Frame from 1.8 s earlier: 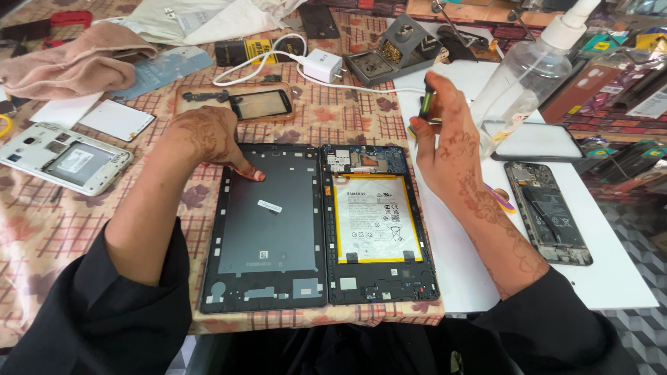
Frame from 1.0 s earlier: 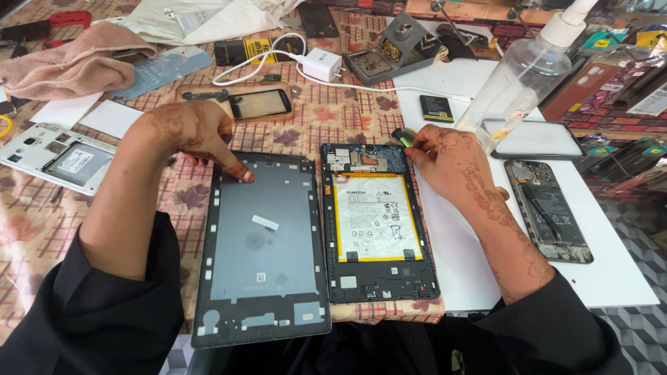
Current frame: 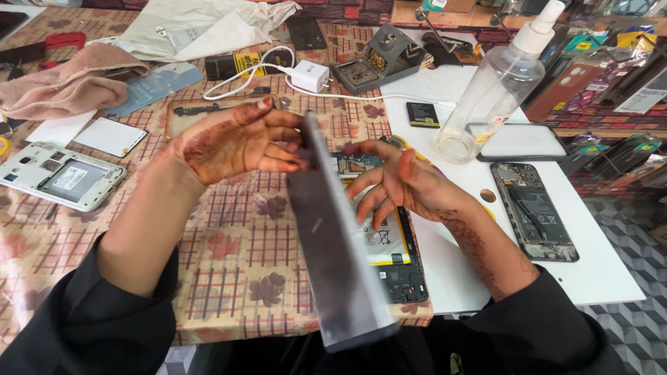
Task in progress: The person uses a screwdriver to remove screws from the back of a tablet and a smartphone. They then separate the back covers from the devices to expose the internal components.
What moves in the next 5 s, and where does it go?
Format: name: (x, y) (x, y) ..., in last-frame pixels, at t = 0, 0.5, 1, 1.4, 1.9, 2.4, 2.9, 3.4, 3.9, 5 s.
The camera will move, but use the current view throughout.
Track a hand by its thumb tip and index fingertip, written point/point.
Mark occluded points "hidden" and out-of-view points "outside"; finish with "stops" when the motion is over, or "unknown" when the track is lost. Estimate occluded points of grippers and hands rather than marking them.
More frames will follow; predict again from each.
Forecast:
grey Samsung tablet back cover: (333, 234) (352, 208) (364, 223) (365, 225) (363, 240) (356, 243) (348, 215) (346, 146) (343, 127) (328, 155)
black tablet body with exposed battery: (384, 231) (384, 231) (377, 235) (371, 238) (364, 241) (359, 245) (350, 217) (348, 149) (345, 129) (330, 158)
left hand: (271, 97)/(317, 127) (312, 169)/(305, 139) (329, 186)/(323, 148) (325, 205)/(313, 168) (321, 215)/(322, 161) (316, 156)/(314, 153) (305, 133)/(305, 136) (310, 181)/(325, 161) (323, 176)/(323, 167) (171, 117)/(141, 105)
right hand: (414, 153)/(346, 156) (386, 195)/(378, 127) (390, 206)/(381, 140) (386, 209)/(376, 151) (391, 211)/(392, 163) (384, 151)/(396, 138) (374, 146)/(361, 158) (371, 178)/(361, 161) (378, 152)/(367, 155) (376, 156)/(367, 161)

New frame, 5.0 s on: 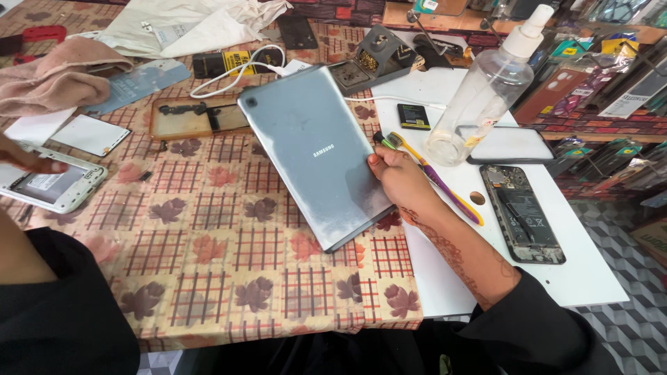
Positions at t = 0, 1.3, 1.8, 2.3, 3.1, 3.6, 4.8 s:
grey Samsung tablet back cover: (319, 156) (264, 213) (119, 205) (98, 205) stops
black tablet body with exposed battery: (321, 159) (267, 217) (120, 209) hidden hidden hidden hidden
green and black screwdriver: (394, 147) (394, 147) (394, 147) (394, 147) (389, 155) (396, 133) (392, 139)
white smartphone without back cover: (44, 179) (55, 79) (61, 60) (130, 89) (285, 168) stops
left hand: (157, 115)/(126, 103) (131, 81)/(122, 68) (123, 78)/(117, 62) (100, 47)/(101, 33) (278, 123)/(286, 118) (268, 101)/(287, 125) (293, 149)/(289, 130)
right hand: (367, 158)/(358, 162) (317, 238)/(306, 182) (155, 284)/(179, 181) (184, 214)/(216, 182) (399, 166)/(394, 139) (403, 148)/(416, 96) (381, 169)/(417, 107)

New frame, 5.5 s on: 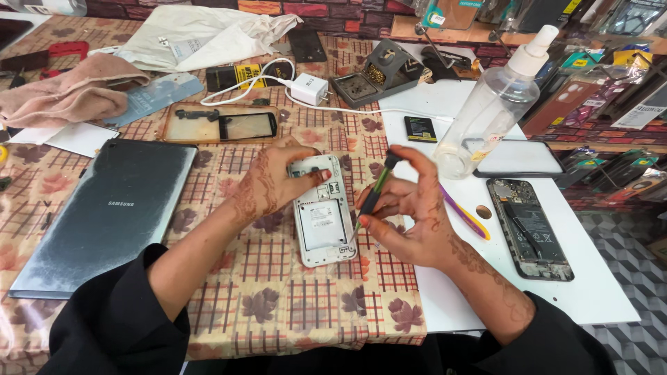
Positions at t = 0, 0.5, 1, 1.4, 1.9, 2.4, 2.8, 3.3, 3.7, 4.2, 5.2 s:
green and black screwdriver: (374, 193) (368, 210) (373, 215) (375, 218) (372, 211) (366, 206) (368, 202) (369, 208) (368, 205) (372, 207) (381, 223)
white smartphone without back cover: (321, 210) (323, 212) (325, 214) (326, 213) (323, 216) (322, 216) (325, 215) (326, 214) (326, 214) (332, 218) (340, 223)
left hand: (327, 179)/(316, 158) (327, 180)/(317, 162) (328, 182)/(317, 166) (328, 180)/(320, 161) (324, 186)/(316, 171) (313, 218)/(313, 175) (316, 213)/(313, 177) (321, 212)/(318, 172) (322, 210)/(318, 172) (328, 213)/(323, 175) (333, 208)/(340, 189)
right hand: (368, 221)/(398, 148) (364, 237)/(378, 177) (375, 229)/(384, 194) (372, 235)/(385, 196) (371, 226)/(388, 188) (370, 225)/(376, 169) (373, 218)/(381, 170) (369, 233)/(379, 181) (363, 231)/(378, 173) (374, 226)/(387, 169) (385, 252)/(398, 200)

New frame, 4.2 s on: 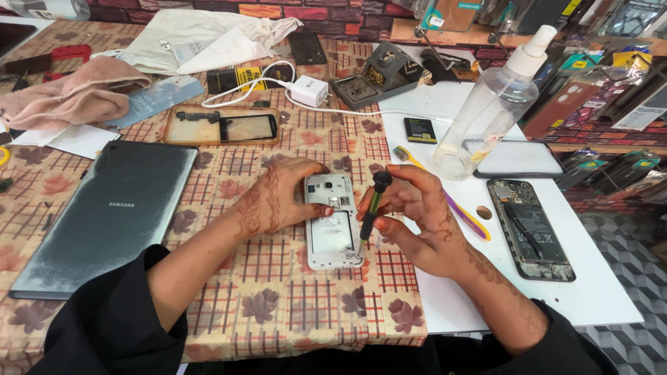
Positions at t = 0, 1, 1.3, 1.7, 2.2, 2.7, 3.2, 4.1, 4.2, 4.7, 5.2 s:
green and black screwdriver: (372, 208) (381, 224) (386, 219) (388, 216) (384, 218) (377, 224) (377, 232) (373, 218) (372, 223) (375, 222) (377, 227)
left hand: (328, 214)/(323, 177) (333, 210)/(340, 191) (342, 241)/(353, 228) (349, 269)/(361, 242) (328, 249)/(323, 240) (272, 220)/(277, 206) (283, 261)/(271, 266) (318, 294)/(318, 248) (316, 295)/(318, 247) (314, 295)/(318, 248) (317, 297)/(323, 252)
right hand: (374, 228)/(387, 170) (385, 254)/(398, 201) (389, 235)/(400, 194) (389, 232)/(409, 187) (384, 233)/(407, 187) (379, 242)/(394, 197) (375, 250)/(391, 210) (375, 239)/(388, 184) (373, 253)/(388, 198) (372, 255)/(386, 198) (371, 256)/(392, 195)

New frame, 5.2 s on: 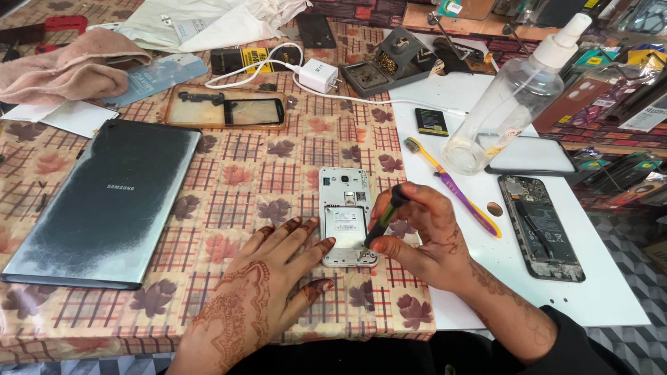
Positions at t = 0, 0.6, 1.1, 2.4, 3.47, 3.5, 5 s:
left hand: (318, 288)/(326, 243) (315, 294)/(334, 256) (315, 296)/(339, 257) (315, 294)/(315, 244) (321, 290)/(311, 244) (320, 290)/(311, 243) (319, 291)/(320, 257)
right hand: (374, 249)/(401, 188) (384, 238)/(404, 171) (389, 238)/(404, 175) (382, 257)/(407, 199) (395, 236)/(420, 171) stops

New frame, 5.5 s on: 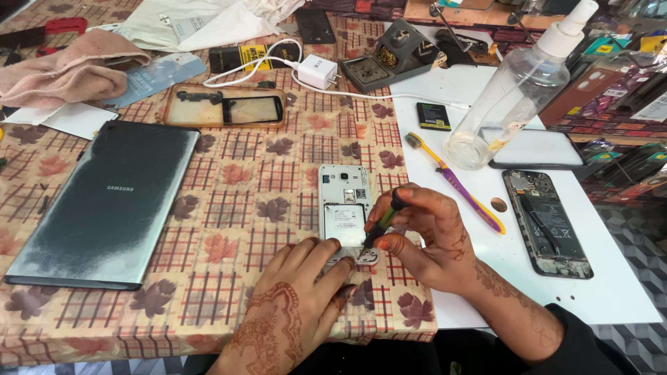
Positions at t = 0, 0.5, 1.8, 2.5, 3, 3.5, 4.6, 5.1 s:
green and black screwdriver: (382, 222) (394, 217) (387, 209) (383, 201) (376, 210) (338, 202) (341, 217) (341, 204)
left hand: (341, 298)/(346, 265) (339, 294)/(342, 257) (263, 218)/(278, 212) (283, 173)/(287, 170) (313, 239)/(352, 183) (318, 240)/(343, 189) (309, 231)/(352, 181) (317, 236)/(345, 186)
right hand: (377, 247)/(398, 196) (386, 244)/(420, 184) (379, 235)/(413, 174) (377, 228)/(405, 169) (373, 233)/(404, 178) (346, 240)/(340, 158) (343, 238)/(344, 193) (343, 233)/(350, 169)

